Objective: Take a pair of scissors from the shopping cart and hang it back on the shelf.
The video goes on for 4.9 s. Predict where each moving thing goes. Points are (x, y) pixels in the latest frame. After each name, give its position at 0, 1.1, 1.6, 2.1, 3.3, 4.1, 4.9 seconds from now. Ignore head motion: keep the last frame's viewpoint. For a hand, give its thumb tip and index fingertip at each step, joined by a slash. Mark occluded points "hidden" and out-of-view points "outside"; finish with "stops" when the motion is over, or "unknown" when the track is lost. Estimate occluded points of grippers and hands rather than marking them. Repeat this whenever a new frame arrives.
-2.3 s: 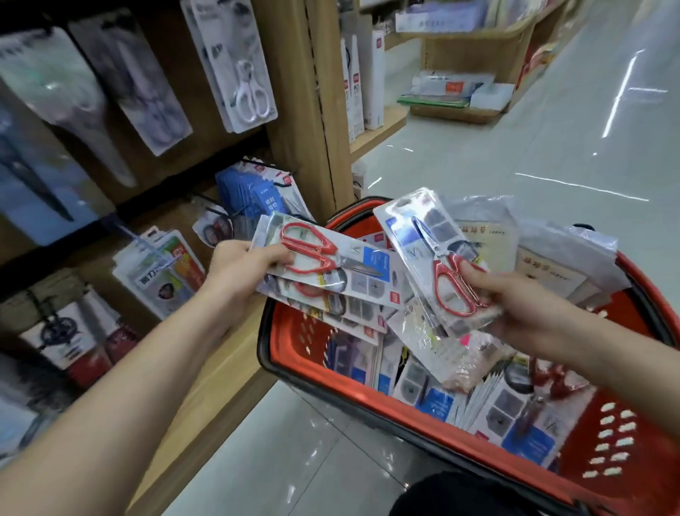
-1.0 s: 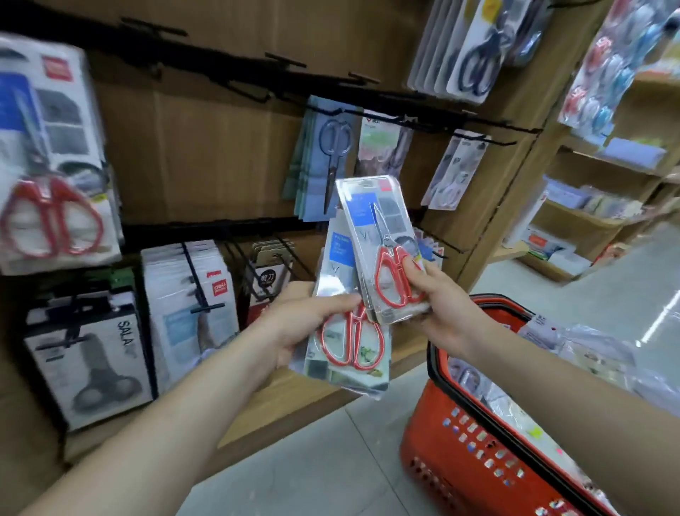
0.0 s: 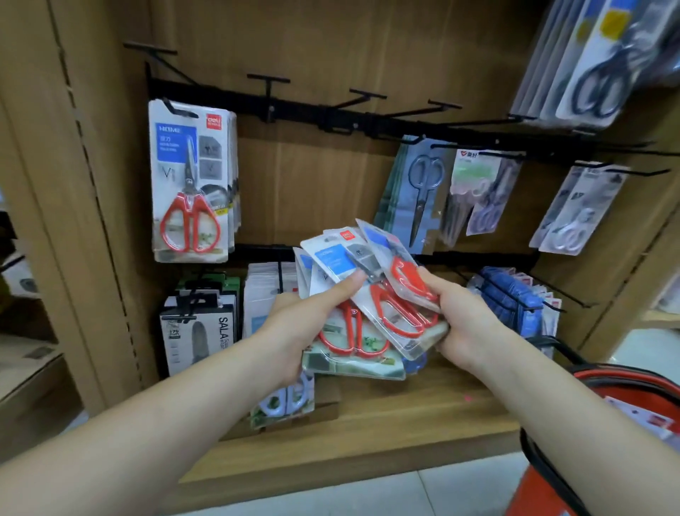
stack of packaged scissors: (353, 314) (301, 312) (278, 317) (255, 321) (286, 314) (286, 316) (286, 330)
packaged red scissors: (402, 266) (343, 233) (312, 182) (290, 175) (247, 182) (247, 182) hidden
packaged red scissors: hidden (295, 304) (270, 310) (244, 316) (343, 267) (298, 186) (256, 180)
packaged red scissors: hidden hidden hidden hidden (301, 293) (307, 297) (331, 304)
left hand: (375, 276)/(348, 293) (294, 288)/(299, 300) unknown
right hand: (409, 268)/(395, 281) (375, 243)/(366, 234) (342, 202)/(341, 185) (318, 197)/(328, 202) (346, 263)/(346, 252) (314, 190)/(322, 154) (326, 289)/(320, 295)

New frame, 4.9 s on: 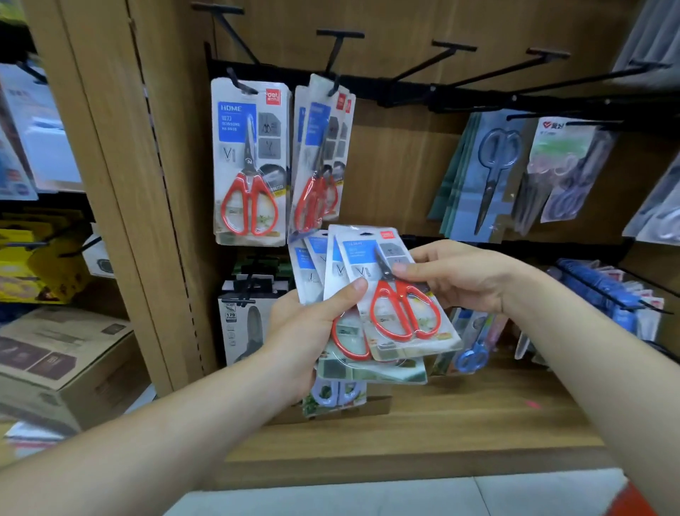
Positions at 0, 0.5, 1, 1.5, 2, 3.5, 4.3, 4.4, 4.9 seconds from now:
stack of packaged scissors: (348, 319) (356, 334) (273, 314) (237, 242) (254, 221) (273, 215) (254, 223) stops
packaged red scissors: (395, 293) (458, 274) (404, 235) (345, 151) (317, 149) (321, 107) (321, 107) hidden hidden
packaged red scissors: hidden (368, 340) (276, 334) (227, 256) (240, 233) (304, 225) (357, 176) (351, 162) (339, 167)
left hand: (368, 287)/(356, 279) (366, 326)/(360, 310) (270, 339)/(280, 273) (243, 279)/(218, 217) (276, 263)/(231, 223) (306, 240)/(268, 204) (269, 252)/(240, 214) (271, 251)/(242, 213) (267, 253)/(235, 219)
right hand: (392, 276)/(381, 283) (450, 265)/(432, 246) (402, 224)/(393, 202) (369, 146)/(362, 131) (352, 155)/(379, 112) (311, 202)/(323, 203) (383, 189)/(382, 165) (380, 178)/(380, 152) (364, 170)/(368, 152)

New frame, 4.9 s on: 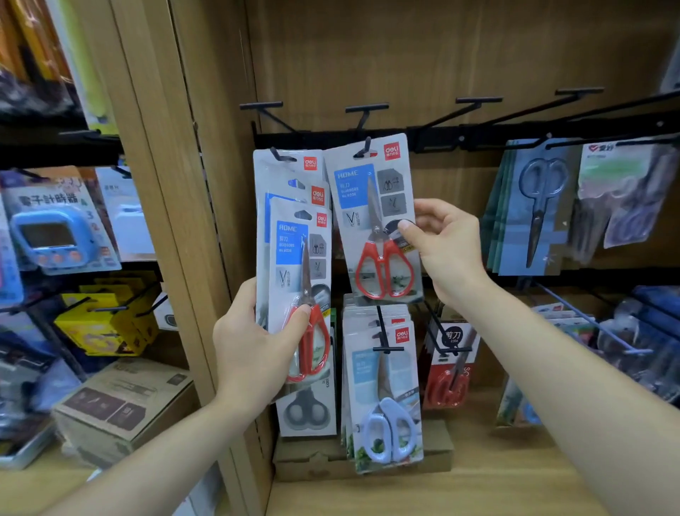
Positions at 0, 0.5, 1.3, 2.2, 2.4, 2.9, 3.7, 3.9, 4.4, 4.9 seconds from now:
packaged red scissors: (375, 220) (360, 218) (355, 179) hidden hidden hidden hidden hidden hidden hidden
packaged red scissors: (301, 293) (306, 293) (340, 289) (380, 223) (377, 215) (363, 217) (367, 209) (363, 211) (355, 215) (355, 215)
packaged grey-blue scissors: hidden hidden hidden (292, 261) (293, 260) (289, 255) (293, 257) (325, 255) (380, 238) (375, 229)
left hand: (311, 308)/(281, 277) (312, 312)/(283, 280) (331, 313)/(300, 276) (264, 282)/(275, 295) (265, 281)/(276, 294) (260, 278)/(270, 289) (262, 283)/(273, 297) (285, 282)/(295, 283) (316, 352)/(315, 350) (313, 370)/(312, 361)
right hand: (400, 218)/(403, 200) (357, 230)/(353, 188) (336, 263)/(336, 243) (386, 177)/(383, 167) (379, 164)/(379, 154) (359, 220)/(371, 184) (353, 208)/(348, 199) (341, 232)/(333, 219) (391, 223)/(389, 201) (386, 204)/(386, 187)

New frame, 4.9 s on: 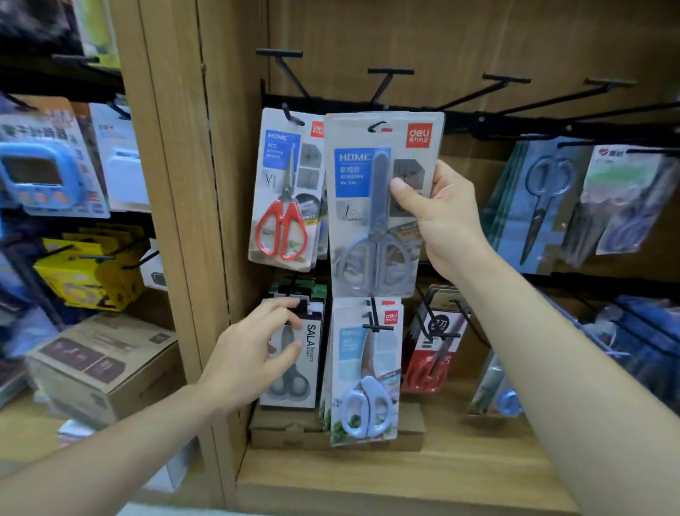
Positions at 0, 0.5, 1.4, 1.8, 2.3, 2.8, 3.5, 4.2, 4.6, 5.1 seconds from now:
packaged grey-blue scissors: (379, 205) (376, 191) (363, 199) (362, 193) (381, 195) (415, 198) (452, 263) (553, 228) (517, 222) (472, 205)
left hand: (300, 341)/(300, 332) (300, 343)/(300, 334) (300, 345)/(297, 332) (303, 348)/(298, 331) (326, 271)/(327, 226) (326, 268)/(322, 231) (373, 282)/(377, 265) (436, 324)/(428, 318) (437, 325)/(426, 320) (438, 326)/(424, 330)
right hand: (394, 180)/(395, 163) (394, 165)/(398, 147) (358, 213)/(365, 167) (357, 216)/(391, 161) (401, 196)/(406, 191) (437, 167)/(433, 169) (485, 240)/(479, 245) (581, 221)/(577, 219) (545, 214)/(542, 215) (492, 212)/(495, 211)

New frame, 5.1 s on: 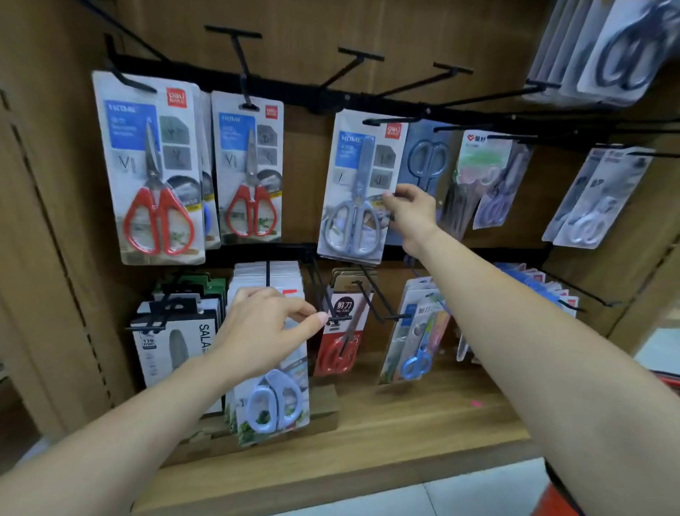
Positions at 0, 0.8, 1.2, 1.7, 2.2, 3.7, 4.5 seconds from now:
left hand: (327, 312)/(321, 316) (542, 477)/(541, 470) outside outside outside outside outside
right hand: (384, 194)/(385, 193) (648, 453)/(643, 449) outside outside outside outside outside

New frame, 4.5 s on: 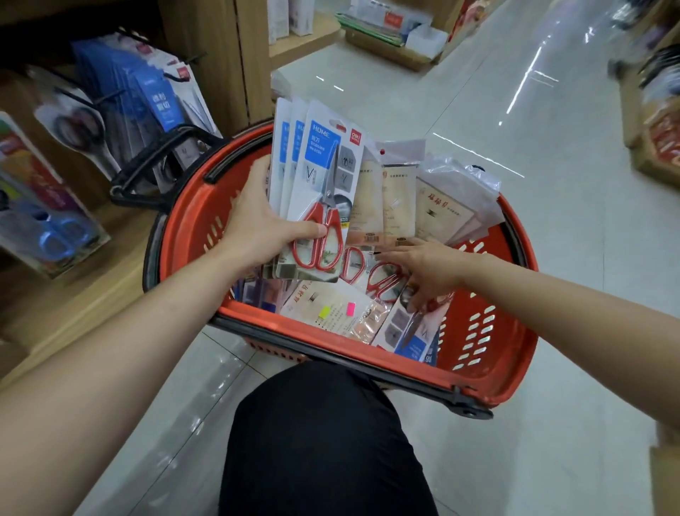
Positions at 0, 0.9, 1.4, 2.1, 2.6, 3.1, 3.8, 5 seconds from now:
stack of packaged red scissors: (316, 191) (315, 188) (307, 179) (273, 197) (275, 199) (9, 211) hidden hidden
packaged red scissors: hidden (459, 252) (472, 202) (359, 185) (329, 181) (159, 167) outside outside
left hand: (326, 227)/(286, 156) (324, 224)/(283, 153) (321, 207)/(279, 144) (312, 188)/(264, 165) (294, 191)/(305, 187) (50, 202)/(49, 174) unknown
right hand: (406, 310)/(375, 254) (441, 228)/(452, 219) (481, 178)/(471, 201) (371, 158)/(345, 184) (340, 172)/(318, 189) (140, 152)/(161, 166) outside outside

